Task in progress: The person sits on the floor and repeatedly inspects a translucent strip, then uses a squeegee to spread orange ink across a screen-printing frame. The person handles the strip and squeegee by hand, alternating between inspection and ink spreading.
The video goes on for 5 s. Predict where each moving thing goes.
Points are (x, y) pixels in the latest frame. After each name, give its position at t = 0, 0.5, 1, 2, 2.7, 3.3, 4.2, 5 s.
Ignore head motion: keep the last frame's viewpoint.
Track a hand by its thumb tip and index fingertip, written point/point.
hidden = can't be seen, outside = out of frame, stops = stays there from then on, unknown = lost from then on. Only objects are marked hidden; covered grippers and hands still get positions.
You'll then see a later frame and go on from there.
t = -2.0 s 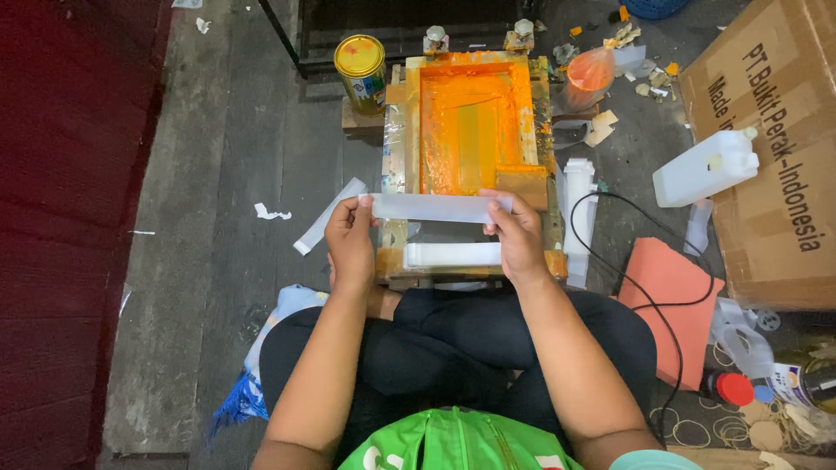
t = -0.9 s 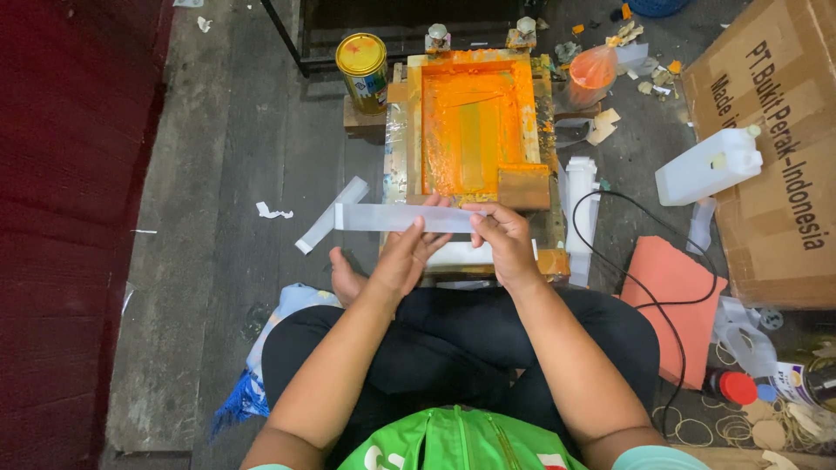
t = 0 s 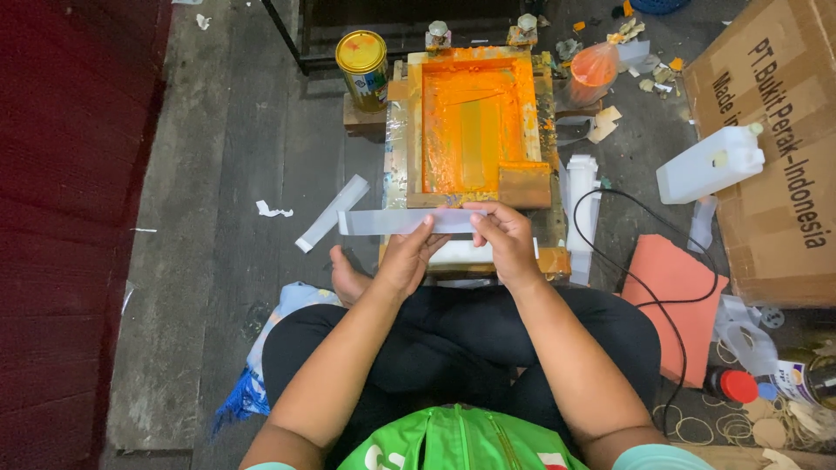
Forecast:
translucent plastic strip: (413, 222) (434, 205) (444, 196) (454, 200) (453, 200) (482, 221) (495, 230) (470, 219)
left hand: (433, 216)/(444, 211) (410, 207)/(424, 214) (383, 199)/(393, 197) (372, 210)/(380, 205) (397, 204)/(388, 193) (421, 217)/(398, 204) (441, 229)/(429, 216) (406, 212)/(398, 200)
right hand: (473, 217)/(465, 203) (500, 203)/(494, 189) (513, 197)/(509, 183) (520, 198)/(514, 195) (514, 211)/(520, 169) (471, 227)/(465, 195) (455, 232)/(447, 216) (473, 219)/(469, 202)

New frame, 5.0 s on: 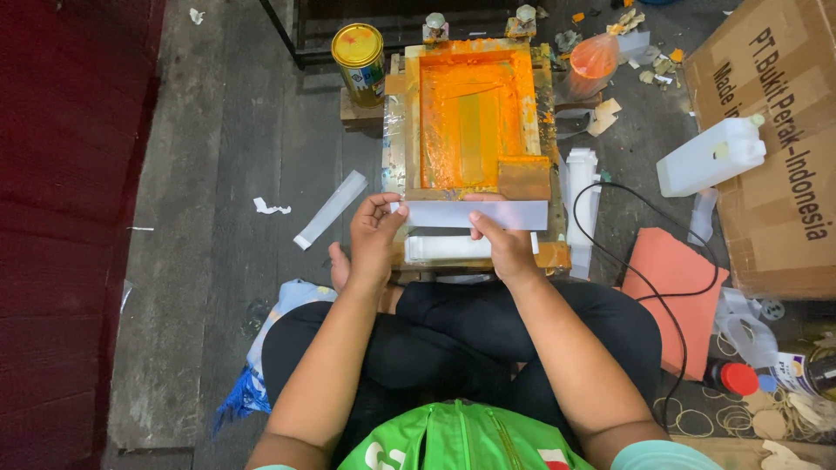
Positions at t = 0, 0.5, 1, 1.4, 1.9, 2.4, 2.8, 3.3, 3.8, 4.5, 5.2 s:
translucent plastic strip: (469, 214) (441, 203) (427, 199) (422, 200) (402, 222) (399, 221) (408, 215) (417, 208) (425, 203) (433, 203) (455, 197)
left hand: (404, 208)/(396, 196) (375, 197)/(367, 186) (363, 192)/(351, 181) (375, 194)/(380, 172) (444, 220)/(444, 202) (435, 217)/(436, 204) (425, 209)/(424, 196) (401, 200)/(401, 186) (385, 195)/(386, 182) (385, 192)/(385, 182) (402, 199)/(399, 190)
right hand: (472, 214)/(468, 197) (492, 203)/(489, 185) (493, 201)/(487, 184) (493, 202)/(485, 187) (465, 219)/(456, 205) (466, 216)/(457, 208) (476, 211)/(468, 204) (486, 205)/(479, 197) (497, 200)/(491, 192) (482, 208)/(482, 201) (482, 205)/(488, 207)

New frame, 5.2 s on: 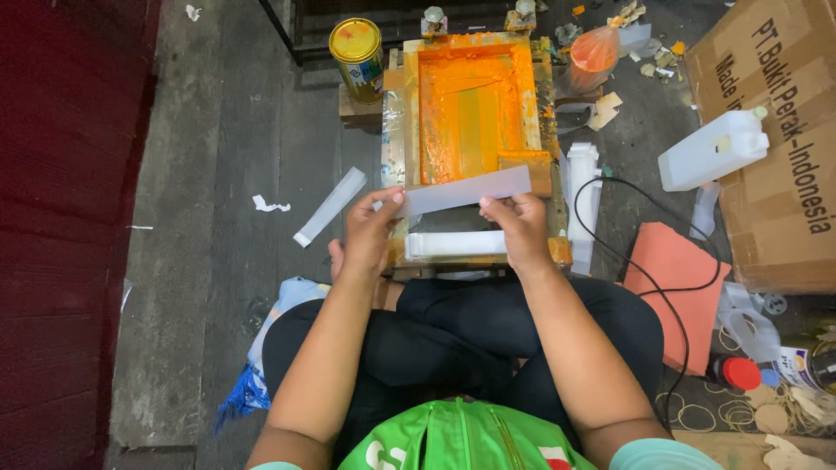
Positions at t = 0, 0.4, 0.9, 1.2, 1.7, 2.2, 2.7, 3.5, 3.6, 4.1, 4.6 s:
translucent plastic strip: (455, 193) (491, 195) (491, 218) (486, 215) (468, 211) (454, 237) (454, 215) (466, 159) stops
wooden squeegee: (530, 166) (530, 166) (530, 166) (530, 166) (530, 166) (530, 166) (552, 103) (550, 66) stops
orange-inked screen-printing frame: (470, 116) (470, 116) (470, 116) (470, 116) (470, 116) (471, 117) (476, 83) stops
left hand: (401, 196)/(399, 186) (448, 234)/(446, 220) (481, 272)/(483, 251) (479, 269)/(478, 251) (455, 253)/(460, 238) (434, 267)/(442, 250) (442, 235)/(447, 211) (488, 222)/(476, 192) (487, 228)/(474, 202) (491, 227)/(477, 195) (493, 230)/(480, 197)
right hand: (482, 201)/(488, 202) (516, 182)/(519, 185) (502, 185)/(503, 186) (500, 183)/(492, 185) (495, 203)/(495, 149) (498, 199)/(493, 162) (501, 142)/(518, 111) (503, 132)/(515, 100) (503, 133)/(515, 101) (502, 135)/(516, 102) (502, 138)/(515, 108)

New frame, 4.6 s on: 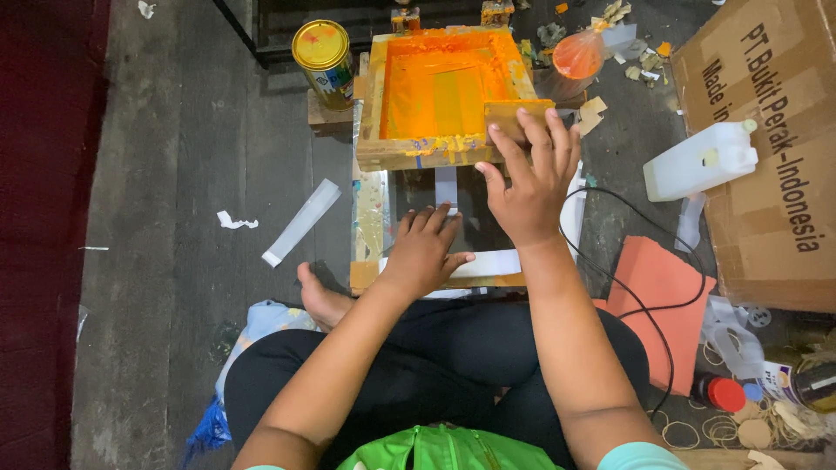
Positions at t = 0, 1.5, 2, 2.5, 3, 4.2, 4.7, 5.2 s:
wooden squeegee: (519, 119) (500, 204) (449, 132) (452, 190) (451, 201) (455, 218) (451, 163) (444, 144)
orange-inked screen-printing frame: (451, 95) (446, 135) stops
left hand: (472, 256)/(458, 219) (409, 239)/(389, 212) (399, 167)/(389, 144) (400, 214)/(388, 188) (393, 226)/(385, 201) (395, 231)/(385, 204) (395, 201)/(384, 179) (396, 159)/(388, 138)
right hand: (479, 161)/(491, 131) (486, 203)/(479, 203) (458, 148)/(440, 128) (455, 192)/(437, 169) (453, 192)/(454, 196) (460, 214)/(448, 202) (468, 164)/(457, 163) (459, 159)/(444, 137)

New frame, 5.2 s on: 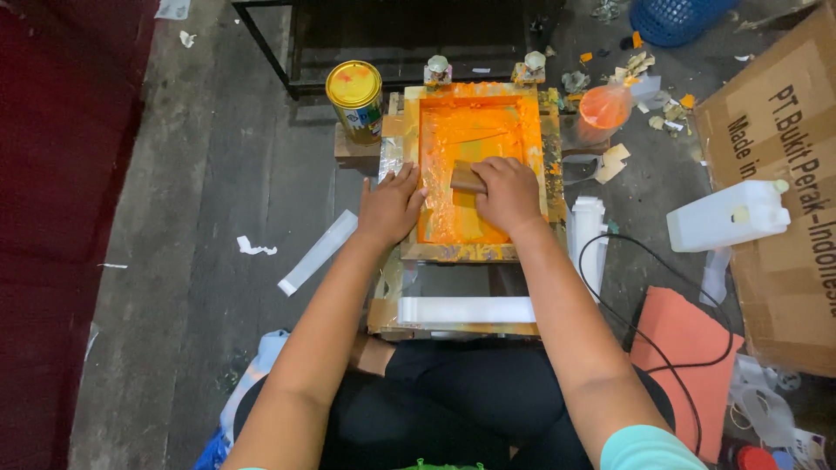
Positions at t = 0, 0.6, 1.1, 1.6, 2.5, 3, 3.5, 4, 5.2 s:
wooden squeegee: (475, 179) (480, 231) (478, 189) (473, 179) (479, 201) (475, 181) (477, 233) (479, 205) (477, 252)
left hand: (426, 190)/(418, 169) (425, 264)/(413, 236) (423, 223)/(416, 203) (426, 197)/(419, 173) (421, 237)/(410, 215) (422, 191)/(414, 170) (422, 257)/(410, 228) (419, 237)/(410, 215) (420, 277)/(411, 252)
right hand: (486, 193)/(472, 170) (491, 239)/(490, 240) (495, 197)/(487, 199) (485, 194)/(468, 172) (492, 212)/(480, 201) (490, 195)/(473, 172) (490, 247)/(477, 229) (492, 214)/(484, 210) (495, 266)/(474, 244)

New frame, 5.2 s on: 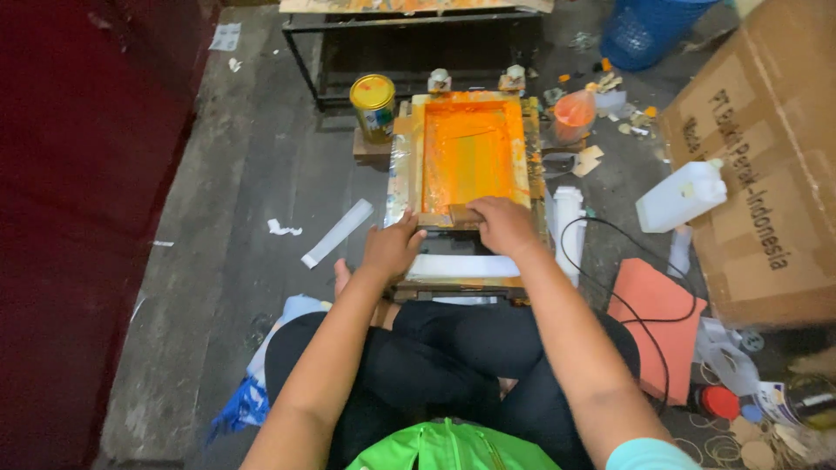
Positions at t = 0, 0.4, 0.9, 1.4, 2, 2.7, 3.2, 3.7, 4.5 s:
translucent plastic strip: hidden hidden hidden hidden (465, 206) (467, 200) (468, 204) (451, 210) (439, 201)
wooden squeegee: (470, 213) (497, 201) (506, 207) (504, 206) (514, 160) (516, 151) (515, 152) (509, 176) (505, 189)
orange-inked screen-printing frame: (469, 158) (469, 158) (469, 157) (467, 157) (470, 139) (471, 133) (470, 132) (468, 143) (464, 148)
left hand: (424, 230)/(417, 216) (423, 223)/(415, 211) (422, 220)/(409, 205) (420, 223)/(411, 204) (409, 216)/(395, 194) (476, 255)/(463, 237) (473, 254)/(464, 240) (436, 231)/(443, 223) (386, 195)/(381, 190)
right hand: (485, 223)/(468, 207) (514, 214)/(496, 198) (502, 235)/(495, 197) (495, 229)/(489, 198) (495, 194)/(498, 173) (499, 184)/(500, 159) (500, 186)/(501, 160) (495, 209)/(494, 175) (464, 228)/(470, 182)

